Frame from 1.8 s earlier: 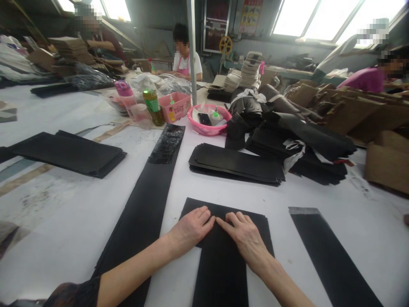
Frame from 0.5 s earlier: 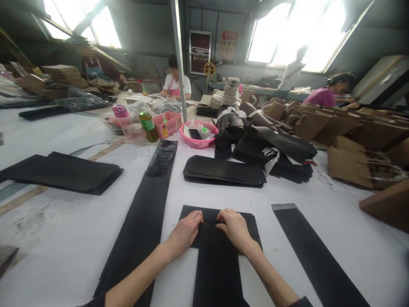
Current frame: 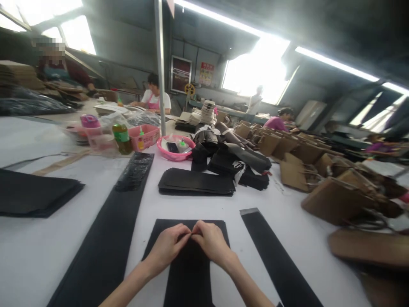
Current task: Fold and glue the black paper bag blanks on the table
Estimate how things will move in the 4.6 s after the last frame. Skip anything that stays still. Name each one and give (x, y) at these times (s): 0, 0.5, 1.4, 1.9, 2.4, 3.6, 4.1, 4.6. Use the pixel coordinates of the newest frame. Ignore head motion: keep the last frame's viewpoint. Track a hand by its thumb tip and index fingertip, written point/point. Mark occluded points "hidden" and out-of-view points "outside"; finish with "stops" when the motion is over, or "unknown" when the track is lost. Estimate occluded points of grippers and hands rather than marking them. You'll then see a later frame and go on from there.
folded black paper blank: (189, 273) (186, 286) hidden hidden (207, 290) (230, 253) (265, 209) (236, 199)
left hand: (191, 235)/(192, 240) (186, 241)/(189, 246) unknown
right hand: (196, 235)/(195, 235) (200, 238)/(192, 244) unknown

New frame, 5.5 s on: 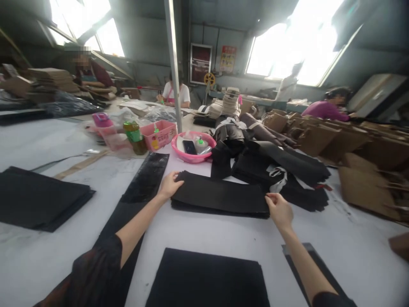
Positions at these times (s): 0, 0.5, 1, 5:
folded black paper blank: (222, 194) (222, 207) stops
black paper strip with narrow glued edge: (313, 273) hidden hidden outside
left hand: (192, 181)/(190, 178) (145, 218)/(140, 228) outside unknown

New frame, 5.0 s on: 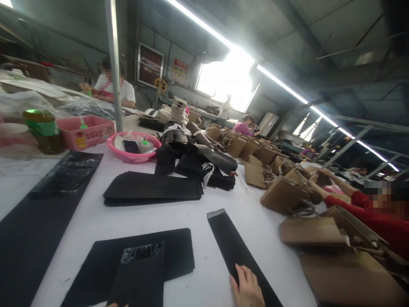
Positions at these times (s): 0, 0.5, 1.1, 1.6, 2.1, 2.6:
black paper strip with narrow glued edge: (238, 260) (239, 256) (232, 284) (232, 287) (234, 298) outside
right hand: (235, 273)/(237, 264) (242, 272)/(240, 261) (229, 284)/(230, 284) (223, 272)/(221, 278) outside/(218, 288) outside

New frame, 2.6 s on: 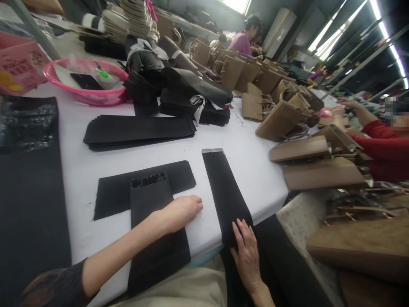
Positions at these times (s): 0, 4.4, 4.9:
black paper strip with narrow glued edge: (231, 209) (146, 207) (148, 201)
left hand: (194, 213)/(197, 216) (108, 233)/(104, 237) (133, 190)/(129, 202)
right hand: (238, 245)/(233, 225) (159, 180)/(160, 183) (163, 179)/(167, 184)

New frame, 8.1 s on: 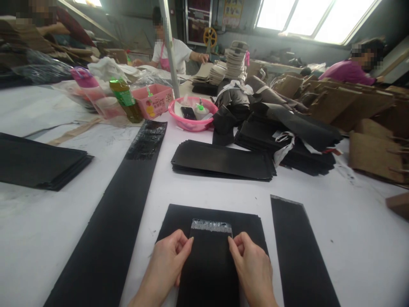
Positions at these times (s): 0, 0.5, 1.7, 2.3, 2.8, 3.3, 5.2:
black paper strip with narrow glued edge: (209, 270) (209, 278) (206, 292) (205, 293) (204, 289) (219, 254) (228, 255)
left hand: (194, 236)/(185, 254) (192, 238)/(186, 251) (194, 235)/(202, 228) (203, 233)/(209, 230) (202, 234)/(212, 226) (243, 236)/(249, 226) unknown
right hand: (231, 238)/(235, 251) (232, 238)/(238, 250) (220, 231)/(217, 226) (220, 234)/(215, 232) (219, 231)/(217, 234) (220, 235)/(217, 229) (237, 240)/(225, 234)

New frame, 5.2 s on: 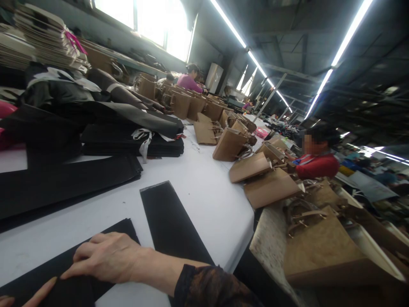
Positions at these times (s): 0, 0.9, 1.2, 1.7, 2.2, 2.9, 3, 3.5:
black paper strip with narrow glued edge: (70, 294) outside outside outside outside outside outside outside
right hand: (80, 266)/(64, 274) (74, 272)/(69, 265) (81, 265)/(67, 265) (75, 264)/(61, 271) (76, 263)/(59, 271) (78, 262)/(66, 265) (78, 262)/(66, 267) (82, 251)/(68, 250)

